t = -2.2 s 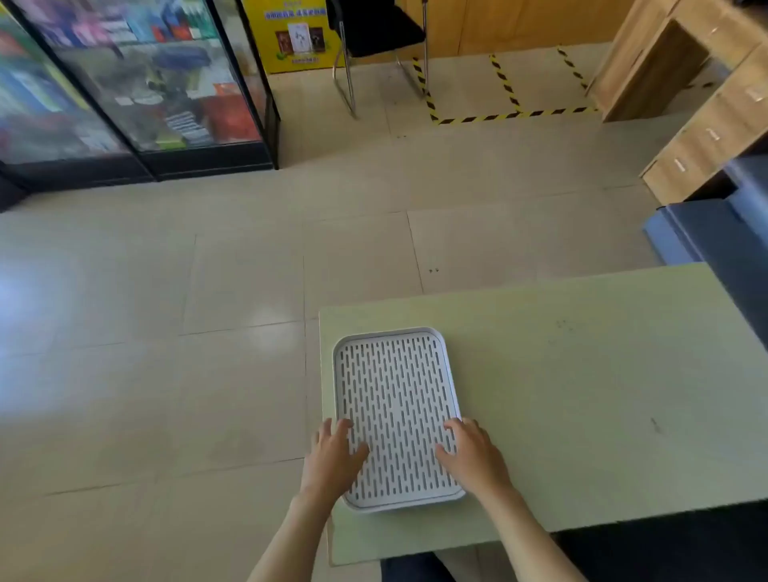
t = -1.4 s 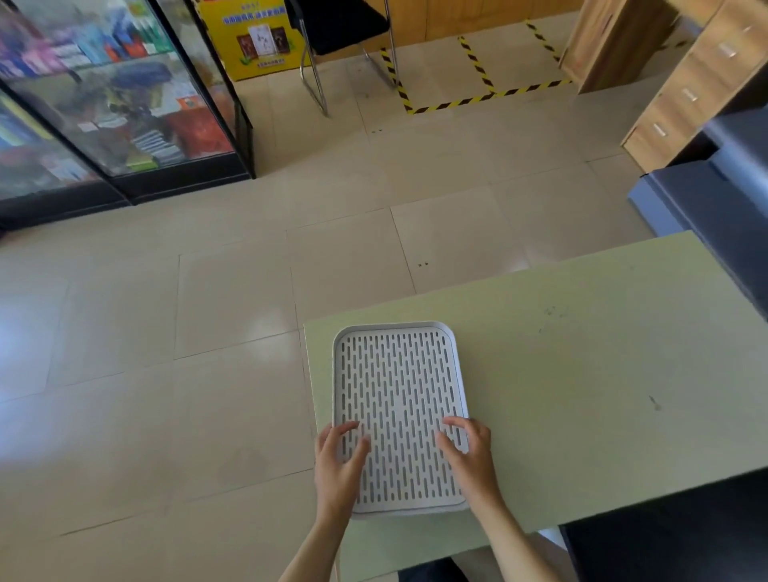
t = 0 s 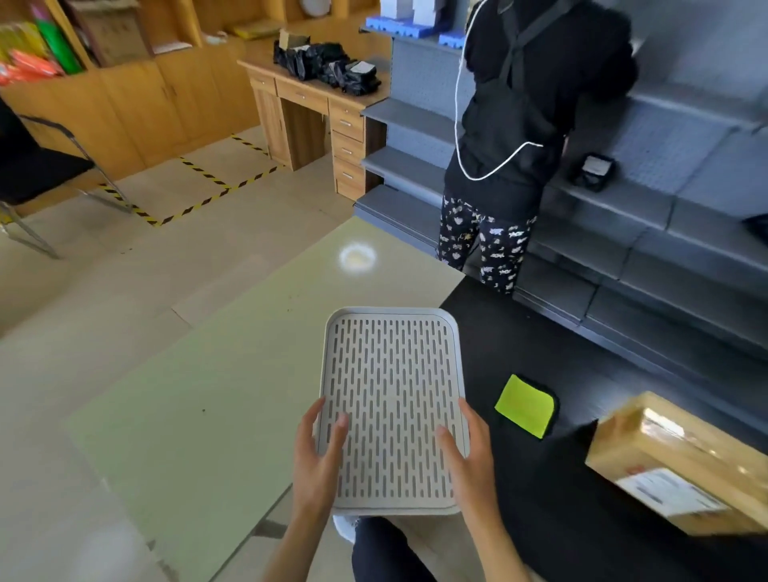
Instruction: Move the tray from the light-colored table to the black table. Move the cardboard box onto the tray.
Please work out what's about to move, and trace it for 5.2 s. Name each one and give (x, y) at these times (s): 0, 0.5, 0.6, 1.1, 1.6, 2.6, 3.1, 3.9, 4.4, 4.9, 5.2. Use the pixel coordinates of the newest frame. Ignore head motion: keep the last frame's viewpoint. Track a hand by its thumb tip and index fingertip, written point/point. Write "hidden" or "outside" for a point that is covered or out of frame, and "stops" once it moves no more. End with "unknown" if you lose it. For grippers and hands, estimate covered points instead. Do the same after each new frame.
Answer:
white slotted tray: (392, 408) (590, 436) (652, 458) outside outside outside outside stops
left hand: (344, 419)/(326, 397) (556, 448)/(507, 400) (618, 470)/(566, 414) outside outside outside outside outside outside (710, 523)/(704, 482) (671, 465)/(674, 430)
right hand: (440, 429)/(456, 400) (662, 485)/(685, 461) (735, 518)/(764, 493) outside outside outside outside outside outside outside outside

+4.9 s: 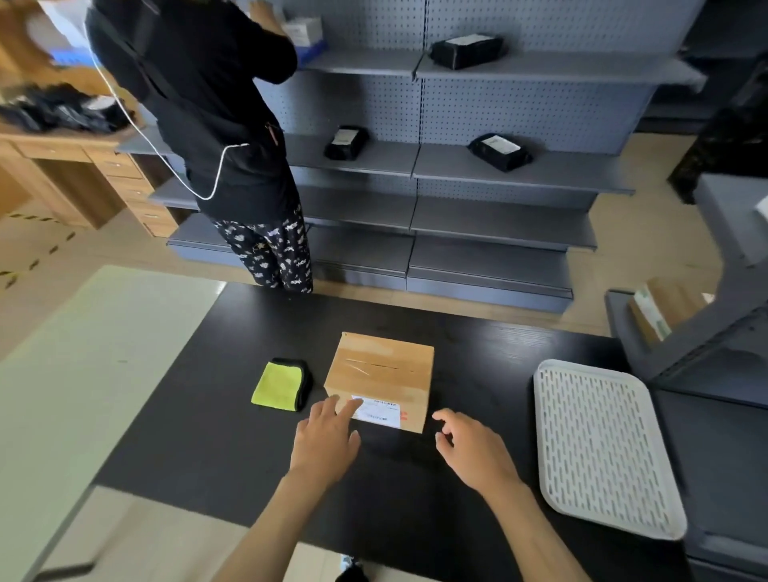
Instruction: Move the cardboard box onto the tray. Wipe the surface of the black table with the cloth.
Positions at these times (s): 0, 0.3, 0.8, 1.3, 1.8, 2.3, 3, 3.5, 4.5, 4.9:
taped cardboard box: (380, 380) (387, 381) (394, 386) (454, 355) (572, 384) (591, 405) (594, 407) (618, 424) stops
yellow-green and black cloth: (281, 385) (281, 385) (281, 385) (281, 385) (281, 385) (281, 385) (281, 385) (281, 385) (283, 380) (328, 415)
left hand: (354, 432)/(357, 397) (342, 393)/(347, 360) (346, 392)/(352, 356) (403, 353)/(405, 316) (562, 385)/(557, 345) (621, 402)/(608, 366) (573, 403)/(571, 370) (393, 392)/(397, 366) (237, 438)/(244, 422) (265, 412)/(272, 397)
right hand: (438, 429)/(434, 409) (414, 393)/(420, 367) (407, 389)/(418, 360) (469, 357)/(485, 327) (631, 384)/(646, 357) (673, 399)/(689, 370) (623, 391)/(623, 374) (449, 392)/(445, 373) (279, 396)/(278, 384) (324, 435)/(324, 421)

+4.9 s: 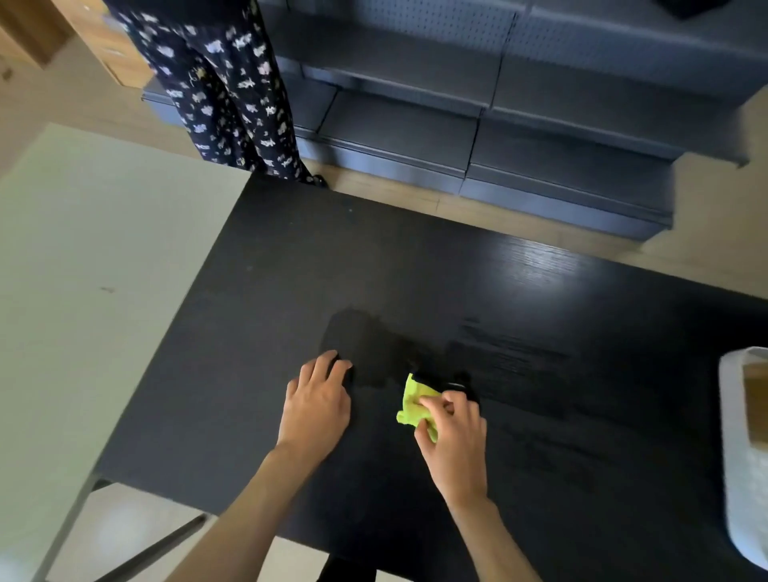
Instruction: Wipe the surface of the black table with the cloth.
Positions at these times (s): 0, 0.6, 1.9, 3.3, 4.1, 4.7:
yellow-green and black cloth: (427, 402) (457, 285) (520, 280) (577, 299) (577, 497) (593, 400)
left hand: (338, 394)/(344, 370) (356, 392)/(362, 365) (391, 324)/(423, 281) (497, 377)/(496, 335) (526, 450)/(531, 399) (527, 445)/(534, 396)
right hand: (422, 429)/(421, 409) (451, 300)/(450, 288) (515, 291)/(514, 281) (568, 310)/(567, 299) (566, 517)/(565, 498) (589, 415)/(587, 400)

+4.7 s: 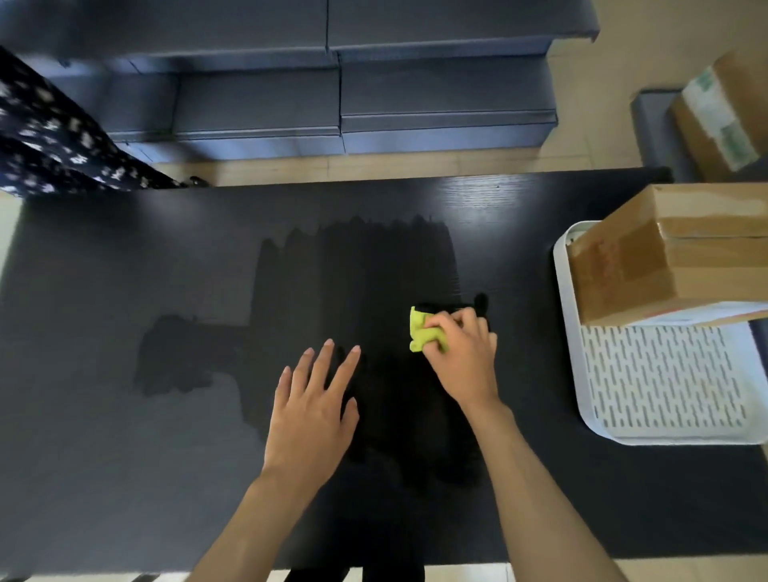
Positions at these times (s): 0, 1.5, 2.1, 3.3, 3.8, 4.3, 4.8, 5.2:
yellow-green and black cloth: (434, 329) (462, 470) (388, 465) (156, 410) (364, 406) (490, 397) (475, 335) (354, 350)
left hand: (352, 400)/(349, 347) (270, 497)/(268, 441) (199, 491)/(190, 438) (51, 456)/(60, 420) (197, 427)/(200, 394) (331, 405)/(324, 365) (278, 421)/(273, 378) (173, 408)/(167, 363)
right hand: (434, 345)/(431, 330) (461, 501)/(457, 474) (379, 461)/(397, 444) (150, 407)/(169, 391) (360, 406)/(377, 392) (485, 396)/(504, 385) (475, 333)/(491, 326) (353, 350)/(368, 339)

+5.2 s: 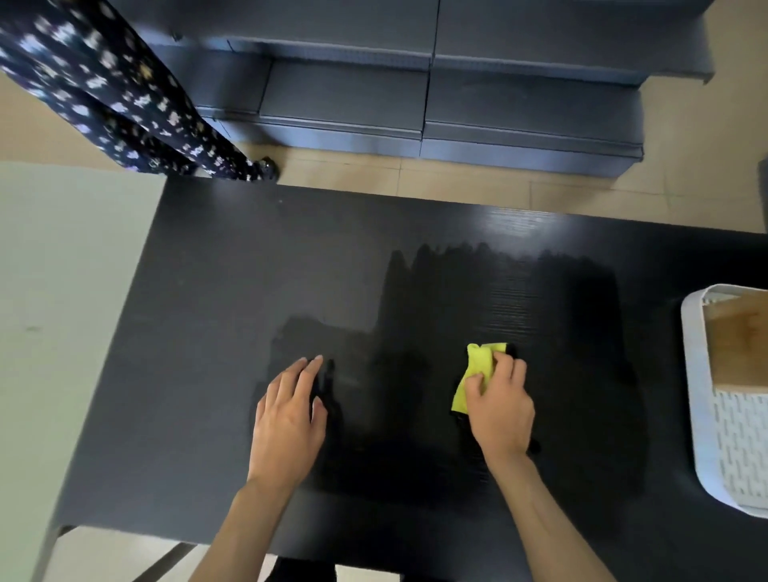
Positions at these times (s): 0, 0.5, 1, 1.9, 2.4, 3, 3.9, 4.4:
yellow-green and black cloth: (480, 376) (293, 360) (311, 317) (608, 358) (593, 316) (387, 304) (402, 267) (597, 297)
left hand: (315, 406)/(313, 363) (221, 379)/(217, 342) (238, 372)/(238, 336) (451, 359)/(453, 327) (442, 362)/(440, 326) (318, 366)/(317, 331) (296, 322)/(299, 296) (411, 348)/(417, 322)
right hand: (480, 376)/(495, 367) (294, 356)/(306, 351) (313, 312)/(322, 303) (611, 357)/(620, 344) (596, 315)/(607, 306) (389, 302)/(400, 299) (409, 263)/(418, 256) (602, 297)/(613, 286)

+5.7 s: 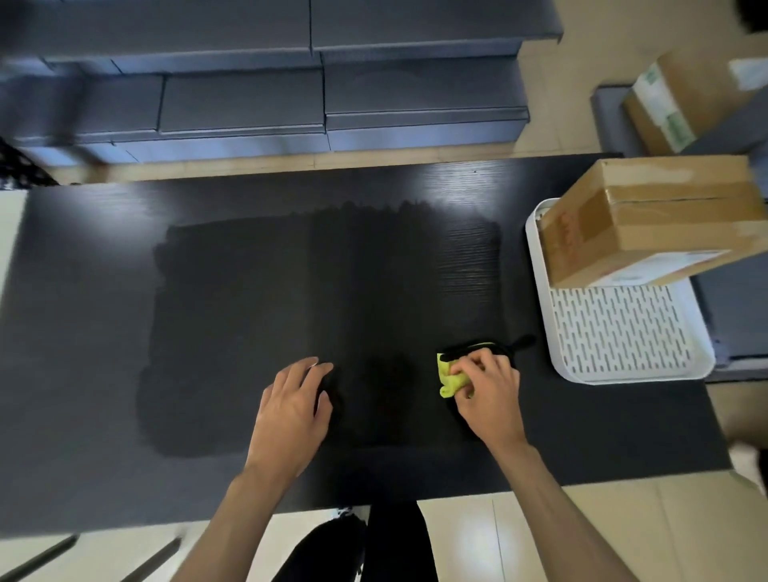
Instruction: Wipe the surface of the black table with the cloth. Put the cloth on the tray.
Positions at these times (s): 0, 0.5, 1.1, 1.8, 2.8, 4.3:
yellow-green and black cloth: (463, 370) (449, 434) (321, 547) (411, 551) (501, 425) (632, 332)
left hand: (321, 398)/(325, 370) (290, 474)/(298, 441) (280, 547)/(300, 523) (398, 513)/(386, 490) (459, 416)/(452, 400) (611, 351)/(607, 319)
right hand: (465, 397)/(454, 379) (456, 455)/(446, 438) (342, 550)/(318, 541) (463, 494)/(477, 439) (536, 407)/(525, 390) (638, 366)/(619, 320)

